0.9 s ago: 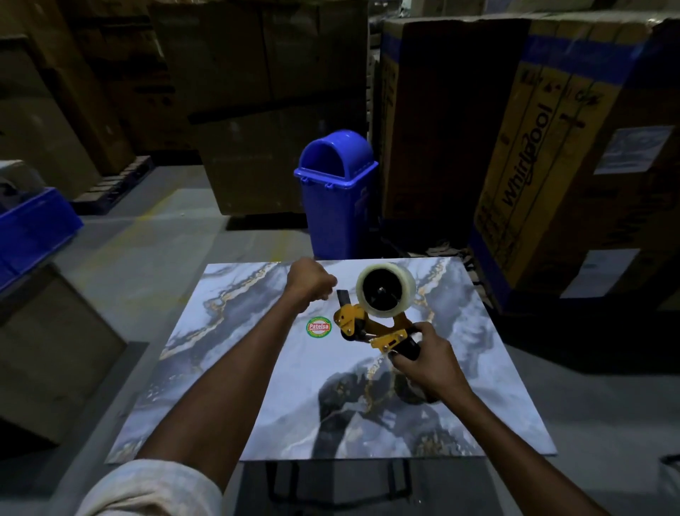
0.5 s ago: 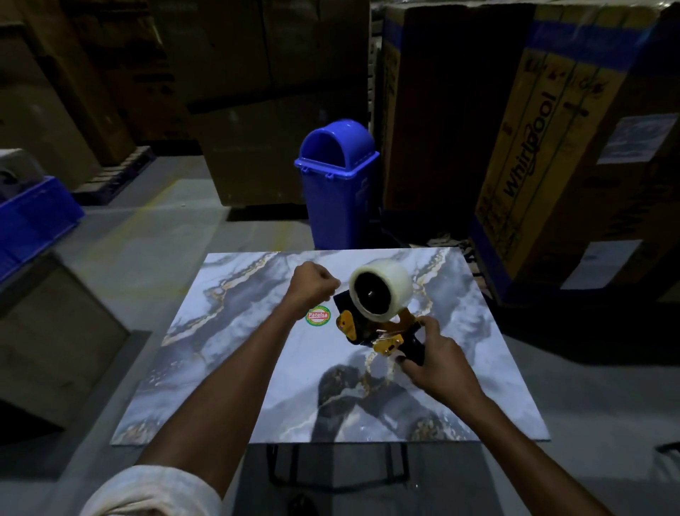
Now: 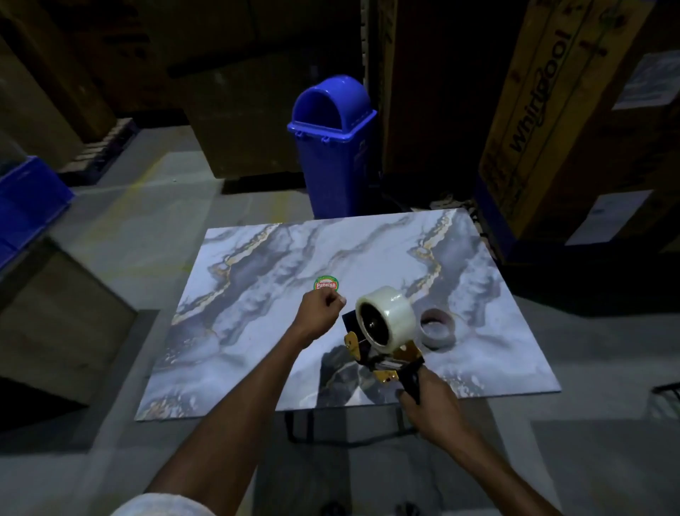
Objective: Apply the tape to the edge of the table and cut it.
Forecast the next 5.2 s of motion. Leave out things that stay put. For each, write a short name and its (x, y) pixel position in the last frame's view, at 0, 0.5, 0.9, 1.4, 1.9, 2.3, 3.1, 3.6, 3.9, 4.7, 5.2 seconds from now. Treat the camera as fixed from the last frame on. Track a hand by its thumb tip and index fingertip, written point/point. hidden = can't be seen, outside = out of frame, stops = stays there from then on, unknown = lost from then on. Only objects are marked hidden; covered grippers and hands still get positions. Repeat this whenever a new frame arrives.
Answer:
yellow and black tape dispenser with clear tape roll: (385, 343) (369, 431) (370, 469) (371, 482) (371, 474) (369, 464) (366, 448) (408, 471) (419, 458) (383, 288) (348, 259)
left hand: (341, 300)/(335, 313) (353, 358)/(349, 365) (352, 385)/(353, 392) (352, 392)/(352, 397) (356, 389)/(352, 390) (348, 391)/(353, 392) (349, 392)/(350, 393) (345, 397)/(349, 394) (353, 384)/(334, 379) (347, 256)/(348, 277) (336, 246)/(335, 238)
right hand: (400, 391)/(406, 378) (382, 483)/(383, 444) outside/(390, 495) outside outside outside (380, 499)/(380, 508) (442, 514)/outside (483, 494)/(469, 475) (448, 307)/(453, 292) (410, 284)/(410, 261)

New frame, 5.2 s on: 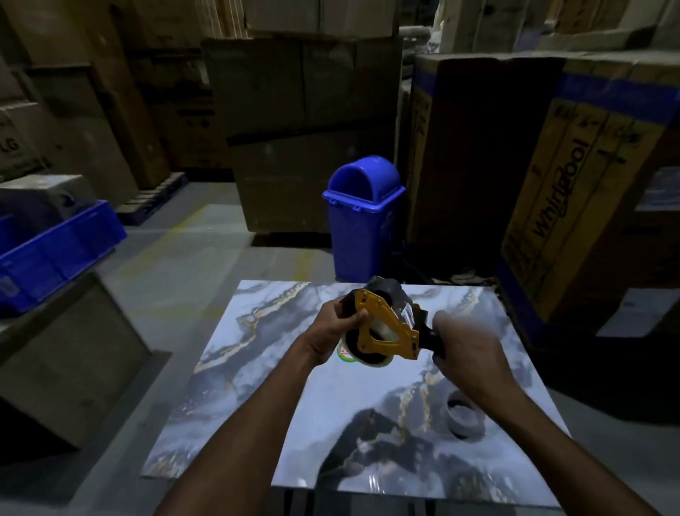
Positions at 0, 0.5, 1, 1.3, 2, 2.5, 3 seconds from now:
yellow and black tape dispenser with clear tape roll: (384, 326) (365, 305) (375, 268) (380, 263) (377, 290) (340, 339) (335, 349)
left hand: (375, 313)/(371, 304) (352, 288)/(357, 281) (343, 255)/(339, 242) (340, 257)/(350, 252) (332, 266)/(350, 282) (303, 331)/(293, 329) (300, 369)/(295, 345)
right hand: (443, 358)/(444, 335) (385, 349)/(388, 353) (393, 317)/(398, 318) (390, 305)/(404, 311) (378, 328)/(386, 330) (340, 374)/(345, 372) (329, 380)/(340, 379)

